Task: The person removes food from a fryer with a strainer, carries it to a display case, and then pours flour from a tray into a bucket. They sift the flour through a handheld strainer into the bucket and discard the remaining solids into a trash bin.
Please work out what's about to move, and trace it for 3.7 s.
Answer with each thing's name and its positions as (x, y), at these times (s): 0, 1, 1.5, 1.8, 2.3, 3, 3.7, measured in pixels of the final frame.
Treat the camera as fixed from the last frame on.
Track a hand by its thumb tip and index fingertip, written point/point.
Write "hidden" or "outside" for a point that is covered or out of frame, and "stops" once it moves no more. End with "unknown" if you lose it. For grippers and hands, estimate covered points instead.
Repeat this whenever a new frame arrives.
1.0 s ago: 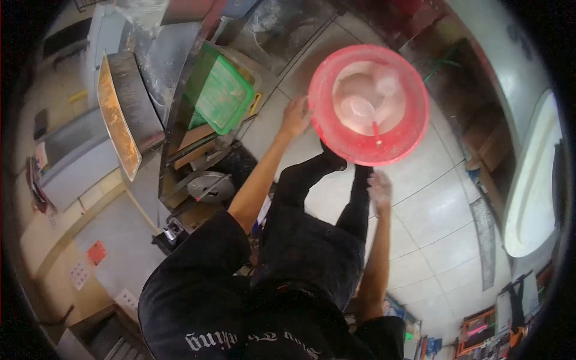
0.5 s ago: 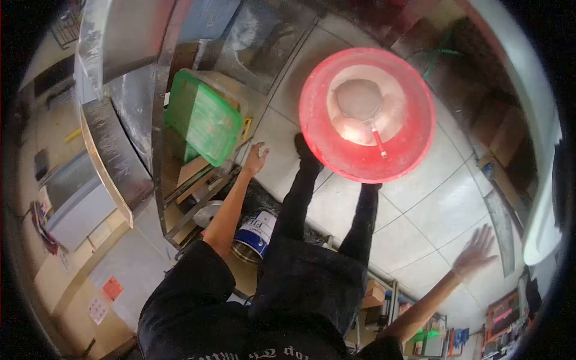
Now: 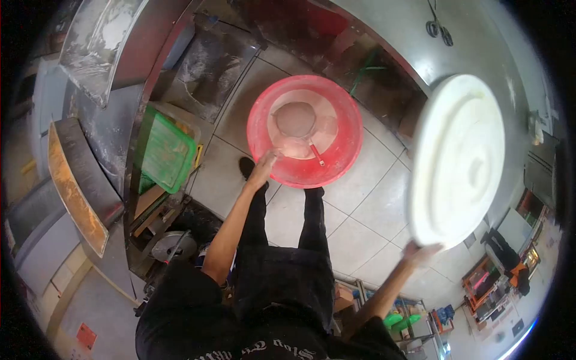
white round bucket lid: (461, 162) (305, 132) (288, 119) (247, 102) (229, 100) (181, 67) (181, 67)
left hand: (276, 153)/(281, 150) (256, 112)/(244, 115) (237, 94)/(231, 101) (188, 85)/(184, 86) (173, 100)/(168, 99) (248, 128)/(243, 116) (343, 198)/(338, 194)
right hand: (434, 242)/(441, 232) (342, 163)/(353, 158) (350, 144)/(349, 152) (321, 126)/(330, 124) (267, 93)/(275, 85) (262, 84)/(280, 82) (358, 218)/(362, 216)

